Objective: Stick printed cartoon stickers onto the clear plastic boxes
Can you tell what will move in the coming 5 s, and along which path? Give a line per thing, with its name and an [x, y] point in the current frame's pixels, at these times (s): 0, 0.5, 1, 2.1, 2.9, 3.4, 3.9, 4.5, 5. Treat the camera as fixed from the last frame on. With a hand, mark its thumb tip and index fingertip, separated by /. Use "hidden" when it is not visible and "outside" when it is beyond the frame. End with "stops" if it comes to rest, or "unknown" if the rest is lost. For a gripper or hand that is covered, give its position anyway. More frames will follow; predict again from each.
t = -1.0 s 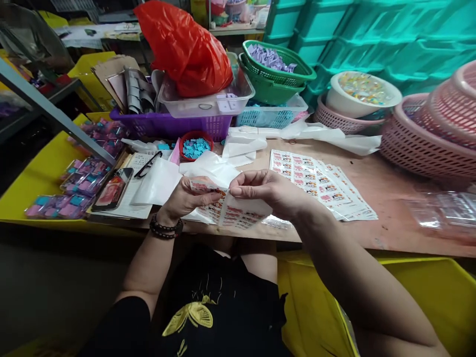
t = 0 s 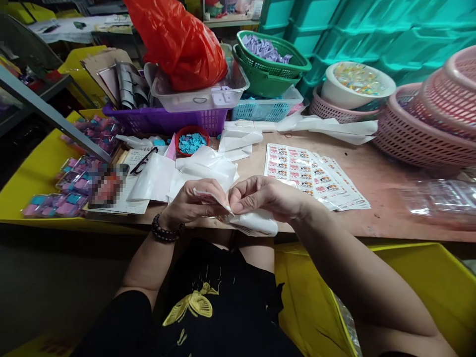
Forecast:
cartoon sticker sheet: [234, 213] [223, 204] [220, 206] [221, 187] stops
clear plastic box: hidden hidden [287, 186] [281, 189] [277, 185] [276, 186] [277, 186] [277, 185] [267, 177]
cartoon cat sticker: hidden hidden [225, 172] [302, 178] [288, 179] [286, 180] [284, 179] [281, 181] [273, 169]
left hand: [229, 212]/[225, 207] [232, 187]/[230, 186] [229, 184]/[226, 178] [272, 180]/[268, 177] [263, 174]/[266, 167] [262, 173]/[265, 167] [264, 173]/[265, 167] [273, 174]/[267, 167] [259, 163]/[255, 166]
right hand: [234, 211]/[234, 207] [236, 186]/[231, 186] [225, 176]/[219, 177] [317, 172]/[315, 181] [296, 173]/[300, 181] [292, 174]/[297, 181] [294, 174]/[298, 181] [292, 180]/[309, 175] [282, 187]/[284, 192]

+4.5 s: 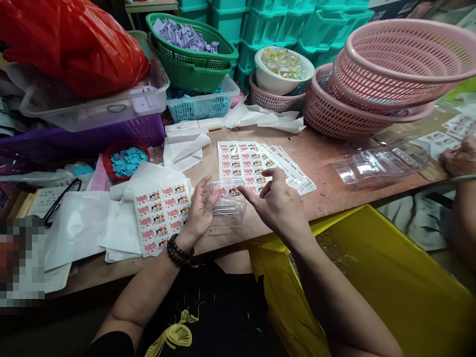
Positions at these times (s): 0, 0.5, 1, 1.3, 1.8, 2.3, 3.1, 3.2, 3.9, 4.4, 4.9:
cartoon sticker sheet: [162, 217] [162, 217] [162, 217] [162, 217] [156, 219] [143, 259] [185, 274] [189, 280] [211, 299] [206, 252] [202, 251]
clear plastic box: [227, 193] [216, 185] [215, 182] [205, 171] stops
cartoon cat sticker: [227, 191] [219, 177] hidden hidden hidden hidden hidden hidden hidden hidden hidden
cartoon cat sticker: hidden hidden hidden hidden hidden hidden hidden hidden [257, 228] [222, 197] [221, 197]
left hand: [216, 187]/[212, 175] [201, 176]/[201, 176] [209, 177]/[201, 172] [166, 205]/[132, 185] [133, 206]/[116, 196] [104, 233]/[123, 224] [186, 257]/[186, 253] [190, 259]/[188, 257] [193, 269]/[198, 264] [190, 232]/[211, 207] [192, 228]/[206, 191]
right hand: [236, 189]/[252, 178] [227, 202]/[233, 201] [228, 200]/[240, 206] [232, 193]/[241, 196] [166, 198]/[174, 174] [168, 226]/[166, 198] [203, 261]/[216, 251] [206, 259]/[218, 252] [262, 237]/[257, 236] [221, 191]/[234, 198] [221, 193]/[231, 197]

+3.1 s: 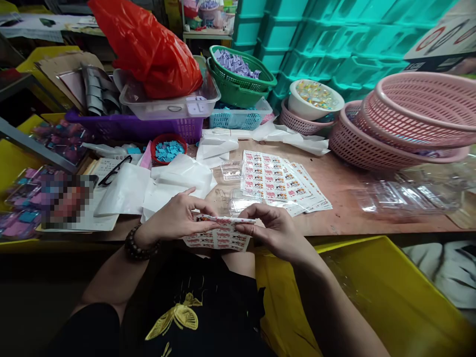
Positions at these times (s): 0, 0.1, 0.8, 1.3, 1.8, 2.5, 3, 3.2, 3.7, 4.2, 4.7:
cartoon sticker sheet: [217, 233] [219, 239] [227, 268] [228, 231] [224, 231] [223, 236] [221, 236] [218, 237] [219, 235] [226, 254] [237, 245]
cartoon cat sticker: hidden hidden [279, 214] [248, 191] [246, 192] [245, 192] [249, 196] [250, 196] [257, 191] [248, 194] [248, 194]
left hand: [217, 224]/[216, 223] [221, 226]/[217, 226] [215, 241]/[219, 240] [216, 214]/[235, 198] [215, 213]/[233, 185] [218, 215]/[242, 193] [219, 213]/[242, 193] [219, 212]/[242, 193] [215, 209]/[235, 183] [220, 226]/[234, 200] [234, 229]/[230, 231]
right hand: [235, 226]/[242, 225] [236, 226]/[242, 227] [282, 221]/[279, 220] [248, 185]/[258, 194] [246, 188]/[255, 194] [247, 189]/[255, 194] [263, 197]/[276, 198] [261, 208]/[269, 211] [264, 206]/[262, 204] [268, 226]/[266, 208] [245, 228]/[242, 228]

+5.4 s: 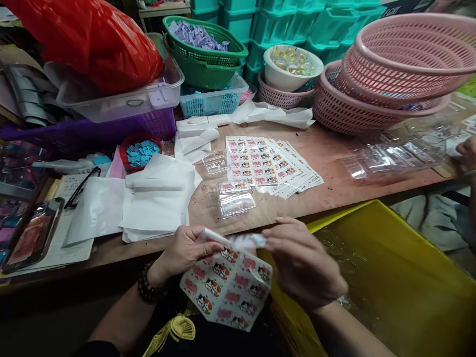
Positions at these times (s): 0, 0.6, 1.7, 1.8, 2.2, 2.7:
cartoon sticker sheet: [225, 283] [229, 234] [231, 234] [231, 234] [236, 240] [230, 240]
cartoon cat sticker: [249, 241] [236, 205] stops
left hand: [222, 246]/[218, 245] [218, 242]/[225, 243] [222, 244]/[228, 245] [223, 244]/[229, 245] [228, 248]/[232, 250] [225, 246]/[227, 250]
right hand: [265, 245]/[258, 249] [240, 202]/[249, 203] [240, 199]/[247, 201] [240, 199]/[248, 202] [241, 199]/[247, 202] [237, 205]/[248, 201]

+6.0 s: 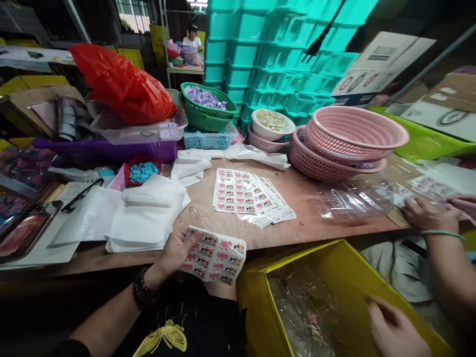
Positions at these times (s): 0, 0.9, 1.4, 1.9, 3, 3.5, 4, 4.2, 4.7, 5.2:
cartoon sticker sheet: [213, 257] [207, 261] [201, 272] [194, 251] [190, 294] [209, 267] [194, 264] [193, 265] [193, 262] [196, 261]
clear plastic box: hidden [343, 204] [249, 204] [206, 215] [206, 215] [206, 215] [202, 216] stops
cartoon cat sticker: hidden hidden hidden hidden hidden [233, 190] [215, 215] [200, 215] stops
left hand: [204, 231]/[204, 237] [203, 238]/[199, 238] [202, 230]/[212, 226] [177, 219]/[184, 211] [190, 261]/[186, 267] [198, 243]/[196, 252] [184, 247]/[184, 254] stops
right hand: [355, 283]/[343, 275] [321, 209]/[353, 200] [235, 211]/[260, 193] [227, 227]/[229, 218] [216, 260]/[207, 262] [223, 208]/[238, 182] [217, 208]/[221, 215] [199, 209]/[206, 217] stops

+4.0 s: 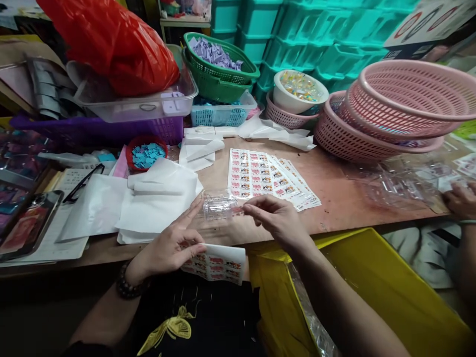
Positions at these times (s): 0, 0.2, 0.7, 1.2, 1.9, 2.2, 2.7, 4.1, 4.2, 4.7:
cartoon cat sticker: [238, 209] [219, 209] [217, 209] [217, 209] [216, 210] [218, 209] [221, 209] hidden hidden hidden
left hand: [203, 245]/[202, 251] [200, 249]/[199, 255] [199, 247]/[198, 253] [202, 247]/[201, 254] [203, 243]/[196, 251] [204, 245]/[199, 252] [203, 244]/[202, 250] [207, 233]/[207, 226] [211, 235]/[211, 234] [217, 248]/[220, 242]
right hand: [242, 203]/[244, 208] [219, 203]/[226, 210] [215, 201]/[223, 208] [217, 202]/[223, 209] [223, 207]/[233, 206] [236, 199]/[248, 211] [235, 203]/[239, 201] [222, 246]/[232, 253] [224, 248]/[229, 237] [233, 247]/[222, 246]

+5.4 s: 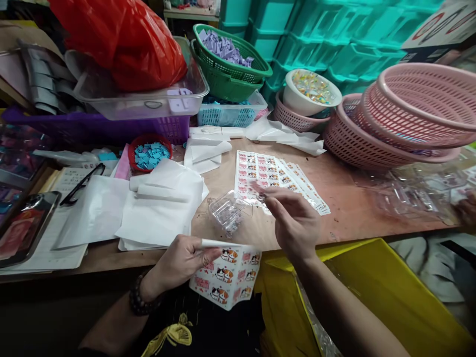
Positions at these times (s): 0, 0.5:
cartoon sticker sheet: [225, 273] [236, 261]
cartoon cat sticker: [258, 190] [245, 180]
left hand: [219, 251]/[220, 256] [225, 259]/[223, 262]
right hand: [267, 199]/[263, 197] [248, 192]/[252, 189]

